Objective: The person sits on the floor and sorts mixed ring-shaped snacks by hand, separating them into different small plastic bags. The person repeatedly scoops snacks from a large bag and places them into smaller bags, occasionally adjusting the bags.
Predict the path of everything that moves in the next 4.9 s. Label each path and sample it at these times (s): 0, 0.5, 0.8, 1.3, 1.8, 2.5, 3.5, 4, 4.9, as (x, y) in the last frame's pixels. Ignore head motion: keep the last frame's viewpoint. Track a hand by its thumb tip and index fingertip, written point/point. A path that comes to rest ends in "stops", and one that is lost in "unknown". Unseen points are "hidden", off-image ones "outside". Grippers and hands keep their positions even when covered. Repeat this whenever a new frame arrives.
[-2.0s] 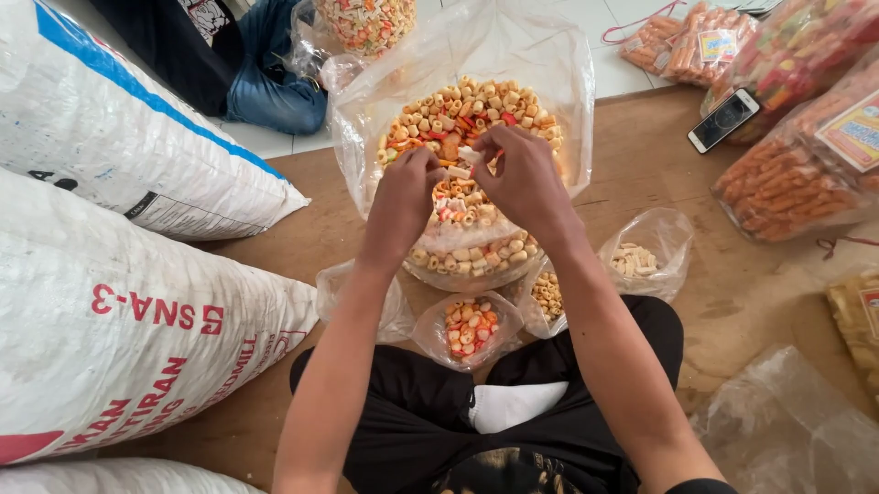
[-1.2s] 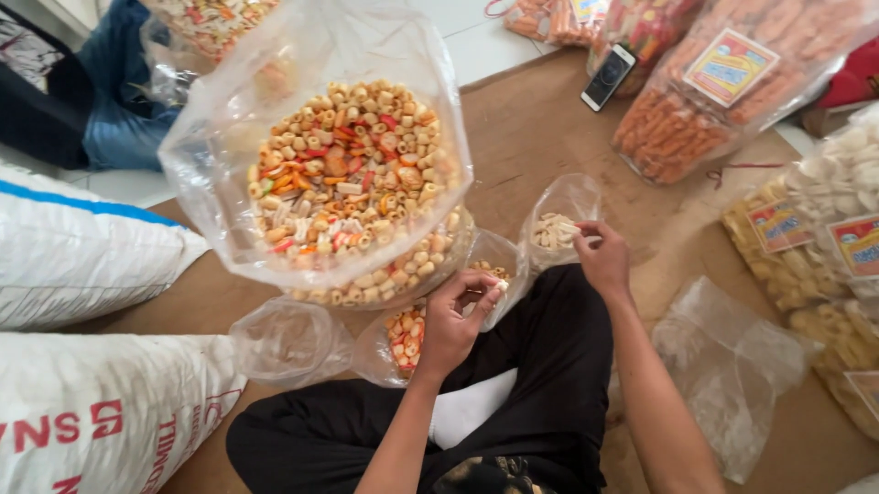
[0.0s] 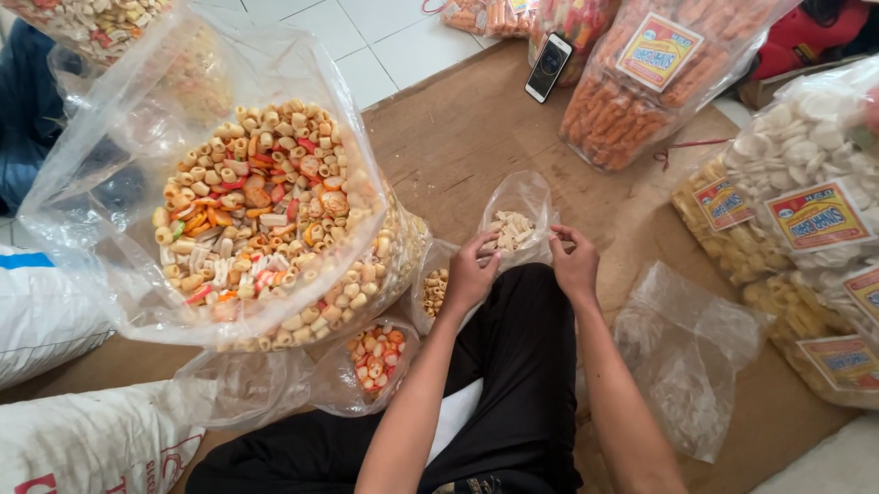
white stick snack: hidden hidden hidden hidden hidden (316, 300) (459, 286) (501, 247) hidden
left hand: (500, 256)/(500, 235) (385, 321)/(384, 312) (151, 340)/(157, 325) (170, 301)/(171, 284) (233, 220)/(237, 219) (317, 305)/(301, 291) (455, 292)/(449, 284) (502, 249)/(498, 239) (496, 254)/(498, 238)
right hand: (553, 238)/(552, 227) (471, 209)/(469, 190) (260, 252)/(244, 236) (293, 203)/(299, 202) (292, 199)/(296, 198) (393, 267)/(389, 248) (486, 244)/(482, 232) (508, 241)/(503, 240) (506, 207)/(503, 201)

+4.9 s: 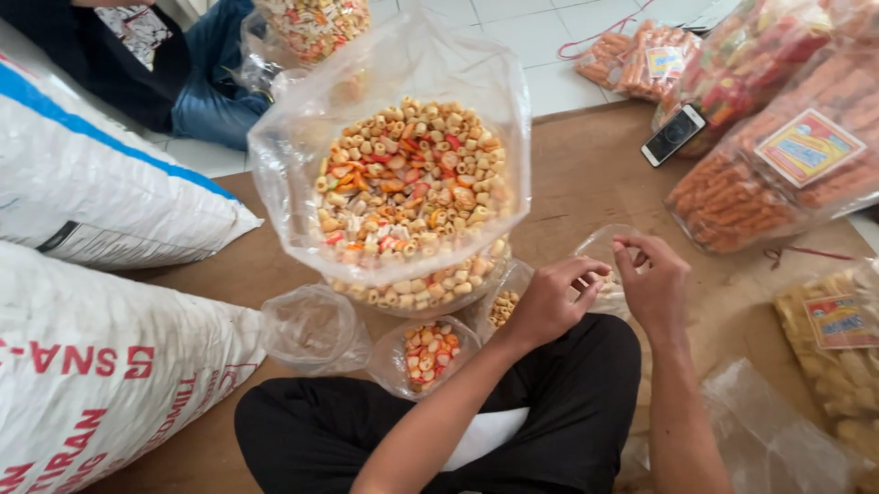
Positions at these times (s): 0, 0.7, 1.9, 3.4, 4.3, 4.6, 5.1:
small beige ring snack: hidden hidden hidden (585, 287) (550, 290) (576, 278) hidden
left hand: (603, 283)/(610, 269) (391, 190)/(398, 170) (425, 136)/(431, 126) (583, 292)/(582, 283) (552, 296)/(550, 288) (577, 285)/(574, 276) (523, 313)/(519, 305)
right hand: (618, 245)/(617, 238) (455, 122)/(455, 112) (451, 112)/(452, 101) (619, 278)/(624, 269) (608, 268)/(614, 257) (609, 285)/(613, 276) (625, 310)/(629, 300)

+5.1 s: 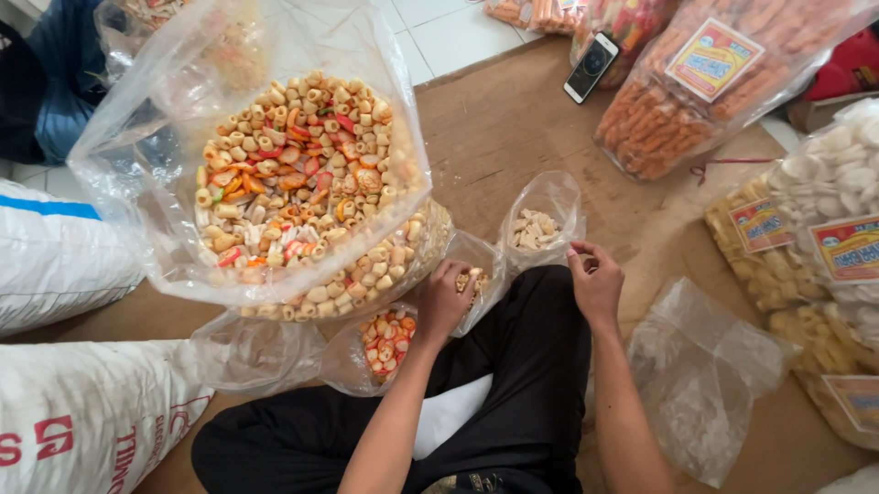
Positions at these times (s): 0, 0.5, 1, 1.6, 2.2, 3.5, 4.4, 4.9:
left hand: (475, 278)/(471, 271) (458, 294)/(458, 277) (439, 303)/(441, 290) (439, 301)/(440, 290) (448, 282)/(452, 271) (309, 186)/(310, 171) (332, 147)/(338, 149) (377, 234)/(384, 226)
right hand: (571, 254)/(574, 243) (548, 228)/(551, 217) (547, 211)/(547, 205) (538, 210)/(539, 211) (521, 214)/(523, 206) (359, 129)/(356, 130) (330, 122)/(329, 110) (468, 256)/(467, 245)

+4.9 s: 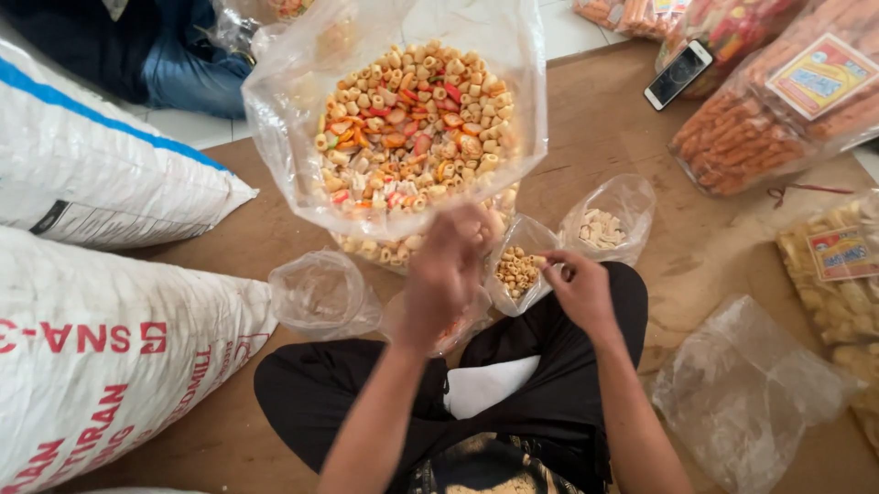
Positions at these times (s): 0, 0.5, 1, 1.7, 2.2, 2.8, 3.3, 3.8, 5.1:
left hand: (486, 236)/(492, 229) (517, 285)/(515, 272) (509, 293)/(515, 277) (417, 186)/(423, 165) (439, 110)/(440, 91) (441, 75)/(440, 73) (523, 284)/(529, 269) (505, 288)/(508, 271) (426, 91)/(434, 81)
right hand: (543, 267)/(544, 255) (543, 272)/(546, 261) (554, 266)/(556, 252) (472, 103)/(471, 107) (467, 91)/(464, 87) (503, 193)/(516, 158) (529, 273)/(530, 254) (546, 280)/(553, 266) (482, 97)/(478, 103)

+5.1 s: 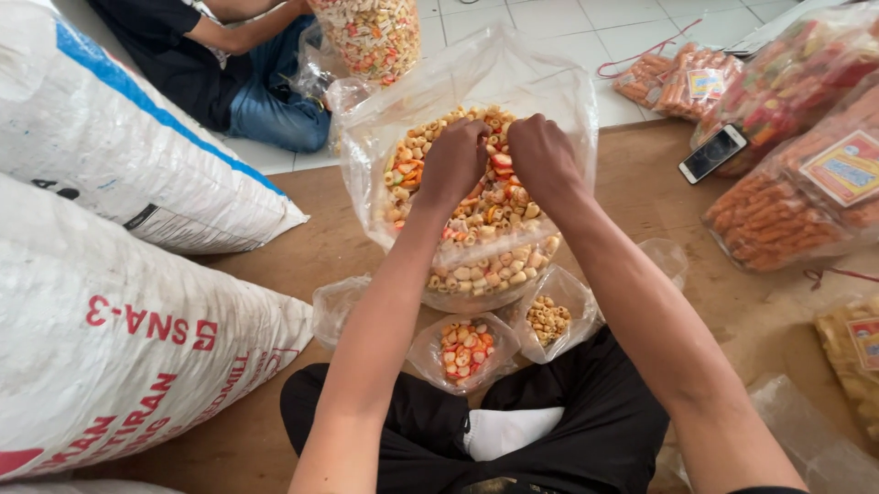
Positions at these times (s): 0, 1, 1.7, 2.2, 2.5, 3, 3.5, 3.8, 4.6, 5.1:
small beige ring snack: hidden hidden hidden hidden hidden hidden hidden hidden (548, 294) (546, 345)
left hand: (481, 145)/(488, 138) (541, 236)/(541, 219) (553, 329)/(555, 319) (561, 308)/(571, 287) (514, 272)/(525, 258) (502, 241)/(509, 226) (511, 146)/(514, 135) (501, 137)/(504, 130) (542, 297)/(541, 294) (548, 349)/(545, 344)
right hand: (529, 154)/(525, 159) (594, 290)/(595, 274) (590, 327)/(587, 317) (598, 284)/(593, 270) (521, 169)/(519, 156) (532, 146)/(527, 150) (552, 124)/(541, 119) (554, 131)/(542, 124) (616, 260)/(621, 243) (567, 327)/(560, 309)

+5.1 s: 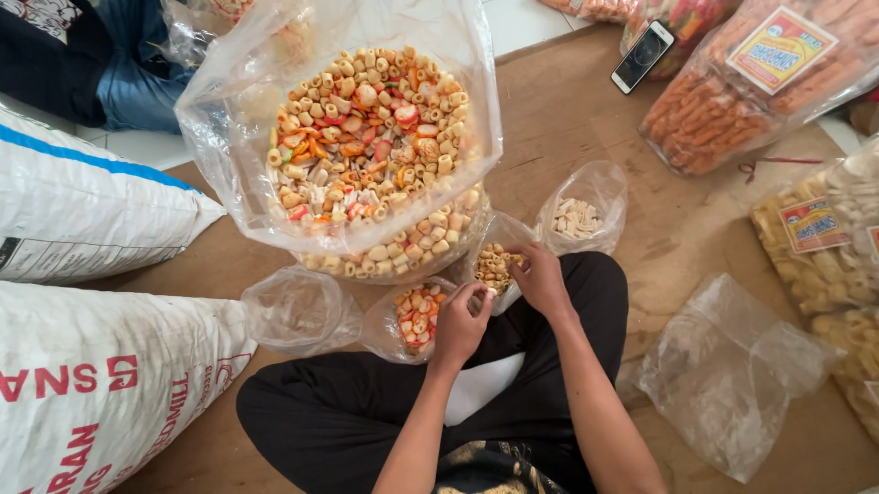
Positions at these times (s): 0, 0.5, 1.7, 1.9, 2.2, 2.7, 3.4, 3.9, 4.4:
left hand: (493, 295)/(489, 290) (491, 280)/(484, 266) (377, 148)/(385, 135) (386, 121)/(389, 104) (390, 109)/(383, 103) (388, 109)/(382, 115) (459, 305)/(456, 298) (487, 281)/(482, 262) (404, 237)/(401, 216)
right hand: (512, 266)/(503, 250) (527, 272)/(522, 259) (391, 82)/(399, 79) (392, 85)/(400, 76) (390, 59)/(396, 52) (411, 148)/(403, 128) (511, 262)/(509, 251) (522, 275)/(522, 264) (404, 177)/(408, 159)

